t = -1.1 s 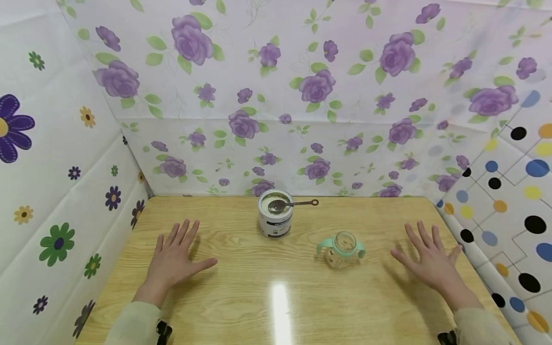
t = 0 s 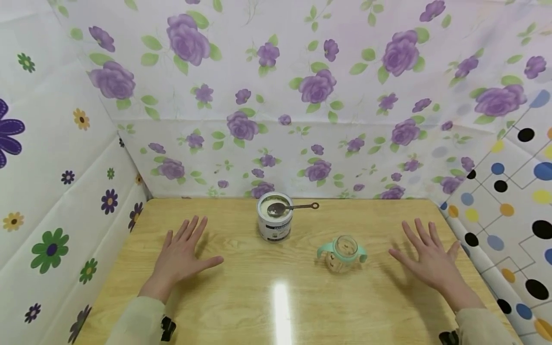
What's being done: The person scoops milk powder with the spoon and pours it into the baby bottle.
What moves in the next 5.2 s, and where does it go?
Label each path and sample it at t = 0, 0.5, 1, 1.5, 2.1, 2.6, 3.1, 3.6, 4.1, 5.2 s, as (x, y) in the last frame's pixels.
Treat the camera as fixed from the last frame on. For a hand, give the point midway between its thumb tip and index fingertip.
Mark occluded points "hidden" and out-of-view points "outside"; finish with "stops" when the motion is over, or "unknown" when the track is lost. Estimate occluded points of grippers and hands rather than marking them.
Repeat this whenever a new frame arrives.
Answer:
right hand: (390, 233) (373, 210) (344, 195) (322, 188) (315, 188) (315, 192) (312, 194) (310, 196) (306, 200) (298, 187)

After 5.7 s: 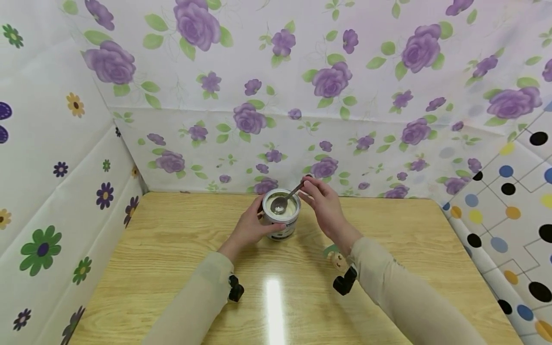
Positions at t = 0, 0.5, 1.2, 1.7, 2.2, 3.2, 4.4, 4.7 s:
right hand: (301, 180) (299, 178) (303, 178) (296, 177) (294, 177) (301, 182) (311, 189) (309, 188)

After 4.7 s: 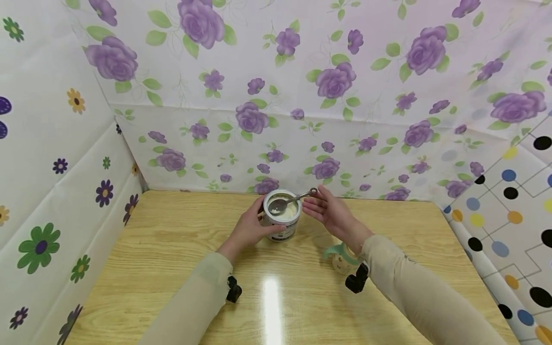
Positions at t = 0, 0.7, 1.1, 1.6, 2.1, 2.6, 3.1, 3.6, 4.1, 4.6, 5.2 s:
right hand: (310, 189) (300, 184) (297, 184) (304, 180) (301, 181) (300, 188) (299, 194) (302, 190) (307, 189) stops

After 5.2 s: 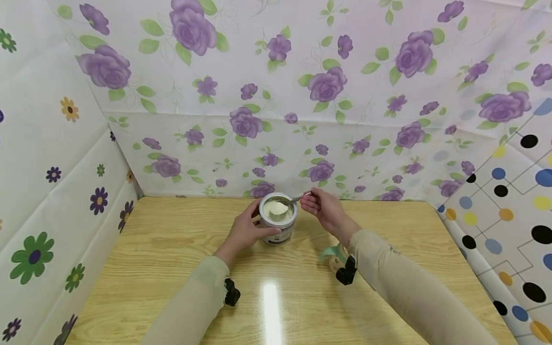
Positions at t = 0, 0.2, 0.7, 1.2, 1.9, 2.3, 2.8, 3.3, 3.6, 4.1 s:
metal spoon: (291, 202) (290, 204) (290, 203) (291, 202) (291, 203) (294, 197) (309, 189) (335, 193) (351, 200) (373, 215)
left hand: (271, 212) (272, 212) (272, 212) (272, 212) (272, 212) (271, 211) (269, 203) (294, 203) (309, 212) (327, 230)
right hand: (304, 191) (305, 192) (305, 192) (305, 191) (304, 192) (308, 187) (324, 178) (350, 182) (367, 189) (389, 203)

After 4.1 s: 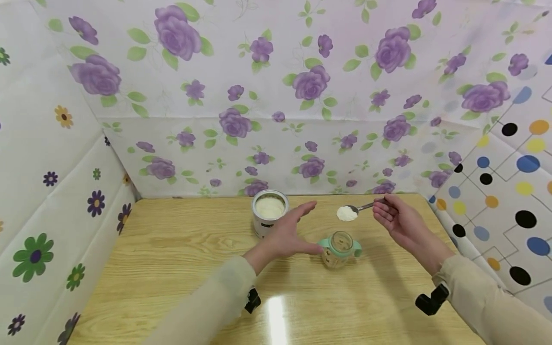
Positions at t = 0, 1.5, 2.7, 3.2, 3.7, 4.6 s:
metal spoon: (361, 208) (360, 227) (357, 230) (355, 233) stops
left hand: (316, 223) (333, 247) stops
right hand: (375, 195) (376, 213) (370, 216) (366, 219) (365, 221) (363, 225)

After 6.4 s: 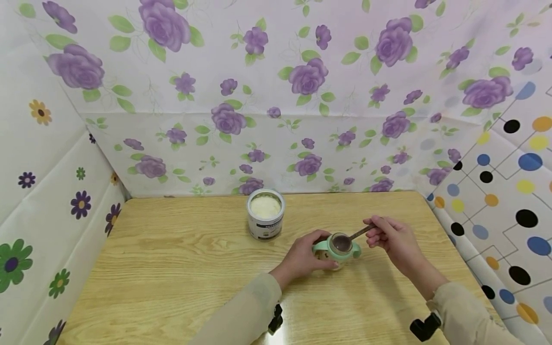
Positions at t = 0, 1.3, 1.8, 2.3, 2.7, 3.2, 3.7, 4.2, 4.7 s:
metal spoon: (354, 236) (364, 222) (352, 211) (326, 198) (309, 192) (296, 191) (290, 195) (282, 195) (277, 195)
left hand: (332, 248) (331, 241) (298, 224) (260, 207) (251, 202) (252, 209) (257, 212) stops
right hand: (363, 220) (380, 208) (369, 198) (342, 184) (324, 177) (310, 177) (304, 181) (293, 181) (280, 184)

